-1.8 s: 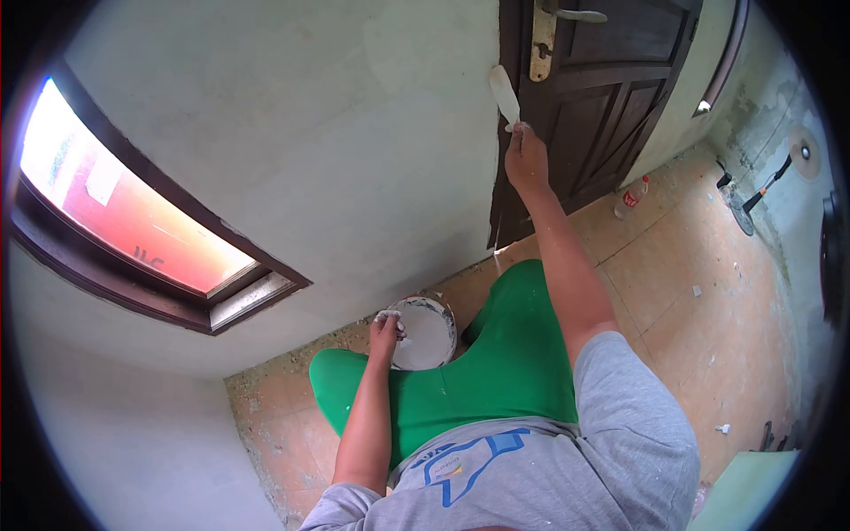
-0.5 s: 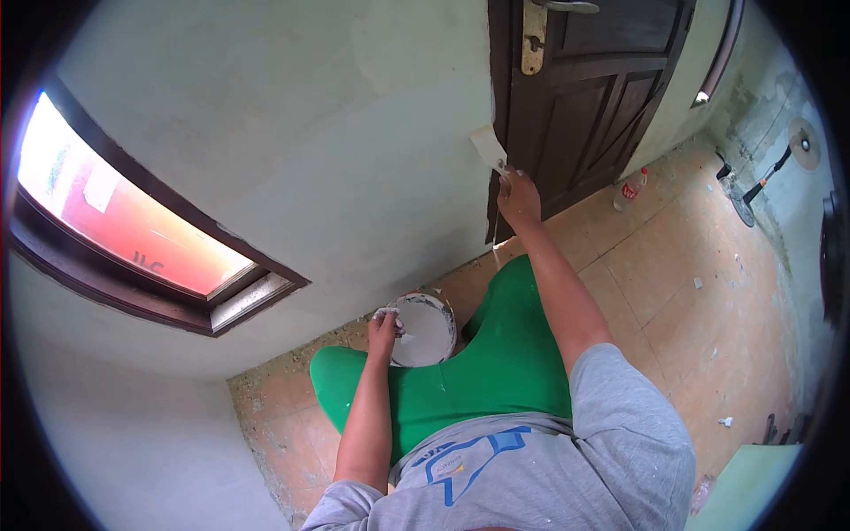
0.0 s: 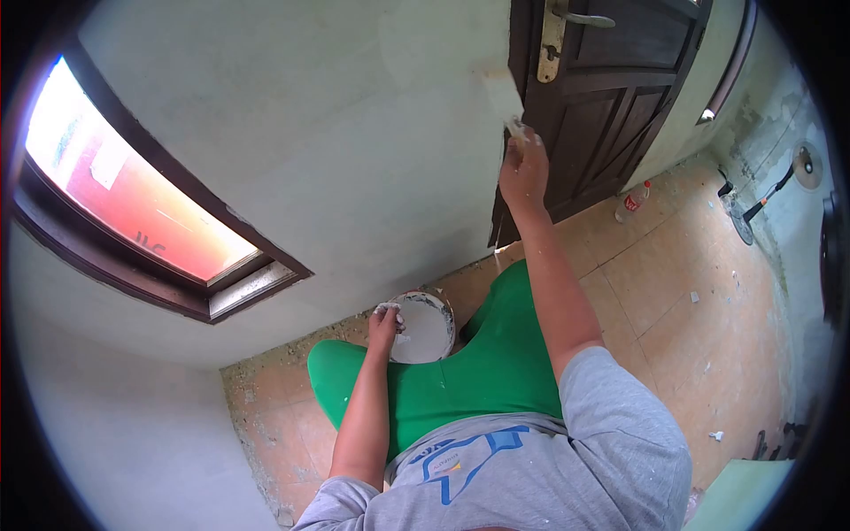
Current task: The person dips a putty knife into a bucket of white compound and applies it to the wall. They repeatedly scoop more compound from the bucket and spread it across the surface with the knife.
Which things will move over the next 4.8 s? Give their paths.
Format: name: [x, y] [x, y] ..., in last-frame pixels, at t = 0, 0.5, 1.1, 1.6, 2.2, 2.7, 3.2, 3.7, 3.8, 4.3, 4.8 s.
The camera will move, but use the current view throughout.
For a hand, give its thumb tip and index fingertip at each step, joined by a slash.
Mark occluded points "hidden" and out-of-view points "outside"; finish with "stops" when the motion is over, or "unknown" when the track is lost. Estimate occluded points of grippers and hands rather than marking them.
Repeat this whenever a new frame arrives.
flat paintbrush coated in white compound: [510, 110] [492, 178] [441, 171] [416, 147] [404, 219] [355, 292] [249, 237] [250, 225] [255, 229] [248, 234] [271, 246]
left hand: [395, 306]/[400, 309] [395, 305]/[399, 309] [389, 306]/[394, 309] [391, 306]/[394, 309] [388, 309]/[395, 309] [368, 305]/[376, 301] [263, 250]/[264, 259] [263, 234]/[264, 244] [269, 238]/[270, 247] [261, 247]/[261, 252] [282, 256]/[282, 262]
right hand: [518, 143]/[523, 124] [506, 200]/[507, 181] [450, 200]/[451, 182] [426, 185]/[429, 158] [414, 243]/[426, 222] [385, 314]/[390, 299] [397, 305]/[402, 290] stops

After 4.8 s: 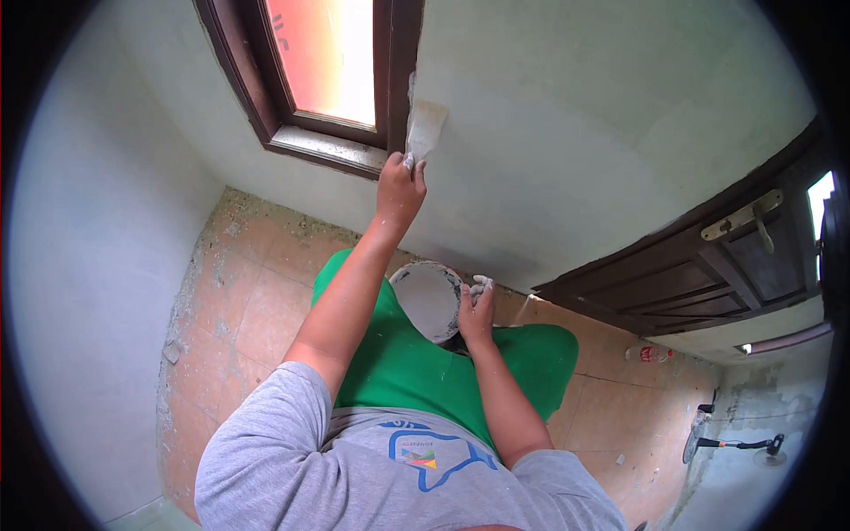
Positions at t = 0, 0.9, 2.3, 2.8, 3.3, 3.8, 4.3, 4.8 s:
flat paintbrush coated in white compound: [420, 143] [429, 232] [438, 158] [425, 126] [411, 103] [410, 183] [443, 179] [440, 297]
left hand: [422, 162]/[415, 166] [424, 248]/[430, 252] [423, 287]/[414, 289] [422, 286]/[417, 285] [425, 287]/[422, 284] [425, 289]/[427, 280] [422, 288]/[415, 288] [401, 243]/[406, 247]
right hand: [466, 285]/[477, 278] [430, 258]/[422, 251] [431, 179]/[425, 180] [415, 147]/[408, 151] [404, 135]/[400, 139] [400, 199]/[397, 204] [435, 198]/[430, 202] [453, 305]/[454, 302]

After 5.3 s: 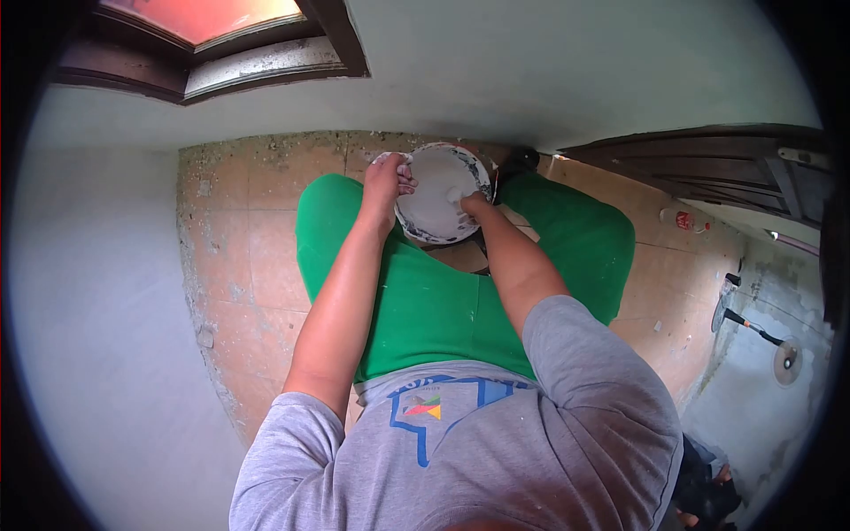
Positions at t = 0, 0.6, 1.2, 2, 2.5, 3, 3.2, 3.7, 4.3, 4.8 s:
flat paintbrush coated in white compound: [460, 200] [456, 206] [457, 219] [501, 170] [497, 186] stops
left hand: [402, 156]/[407, 162] [398, 155]/[407, 158] [401, 165]/[406, 172] [373, 154]/[385, 160] [439, 180]/[438, 167] [474, 225]/[479, 185] [474, 229]/[478, 191] [477, 226]/[485, 185] [480, 226]/[480, 183] [485, 229]/[479, 195]
right hand: [455, 203]/[465, 202] [455, 207]/[461, 209] [463, 225]/[467, 221] [531, 185]/[518, 183] [516, 201]/[516, 193] [511, 199]/[509, 192] stops

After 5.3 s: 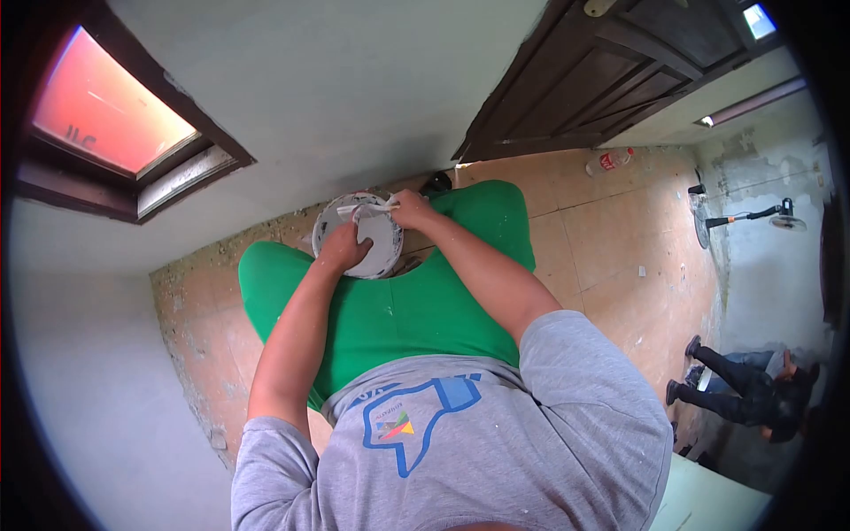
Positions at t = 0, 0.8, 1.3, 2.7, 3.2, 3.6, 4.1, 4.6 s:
flat paintbrush coated in white compound: [373, 206] [373, 207] [369, 217] [358, 188] [364, 36] outside outside outside
left hand: [370, 242]/[355, 216] [293, 203]/[271, 193] [282, 211]/[264, 204] [263, 209]/[265, 207] [274, 208]/[276, 207] [279, 207]/[282, 206] [280, 205]/[283, 204] [289, 203]/[291, 205]
right hand: [393, 212]/[389, 207] [390, 212]/[390, 203] [387, 220]/[381, 214] [371, 199]/[376, 192] [366, 79]/[383, 65] [395, 31]/[414, 2] [395, 26]/[412, 1] [428, 10]/outside

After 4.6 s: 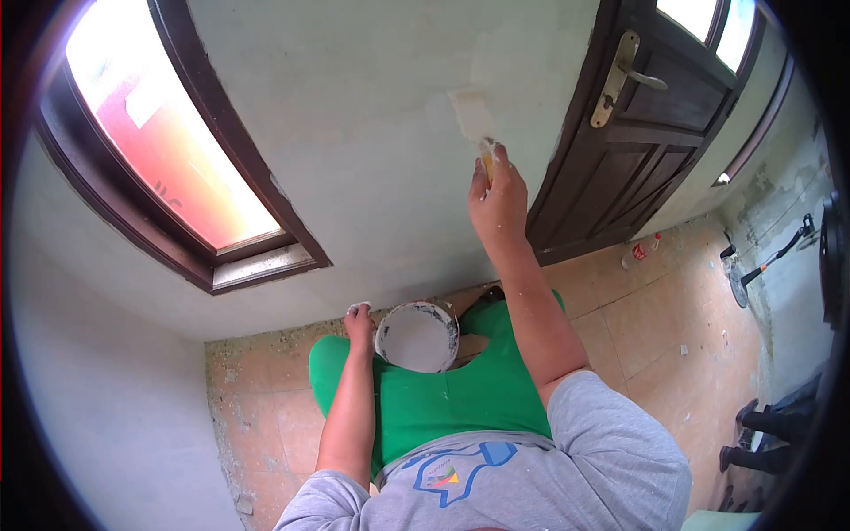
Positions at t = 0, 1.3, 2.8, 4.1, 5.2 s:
flat paintbrush coated in white compound: [478, 130] [420, 163] [376, 281] [331, 185] [349, 174]
left hand: [367, 303]/[368, 305] [367, 303]/[369, 305] [387, 294]/[396, 300] [343, 209]/[332, 198] [366, 205]/[358, 193]
right hand: [482, 163]/[493, 143] [425, 201]/[431, 175] [392, 319]/[406, 284] [438, 285]/[448, 265] [434, 288]/[440, 269]

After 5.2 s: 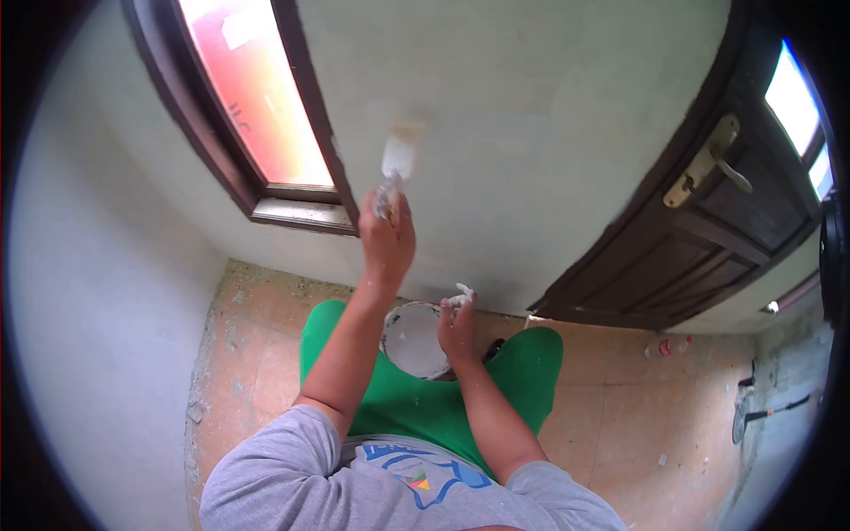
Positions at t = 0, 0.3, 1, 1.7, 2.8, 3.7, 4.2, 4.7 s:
flat paintbrush coated in white compound: [396, 163] [410, 161] [342, 143] [334, 170] [334, 145] [351, 184] [392, 163] [385, 201]
left hand: [402, 198]/[399, 184] [410, 187]/[405, 175] [347, 169]/[345, 163] [335, 190]/[335, 183] [338, 169]/[335, 163] [362, 208]/[366, 208] [389, 180]/[399, 185] [383, 216]/[392, 224]

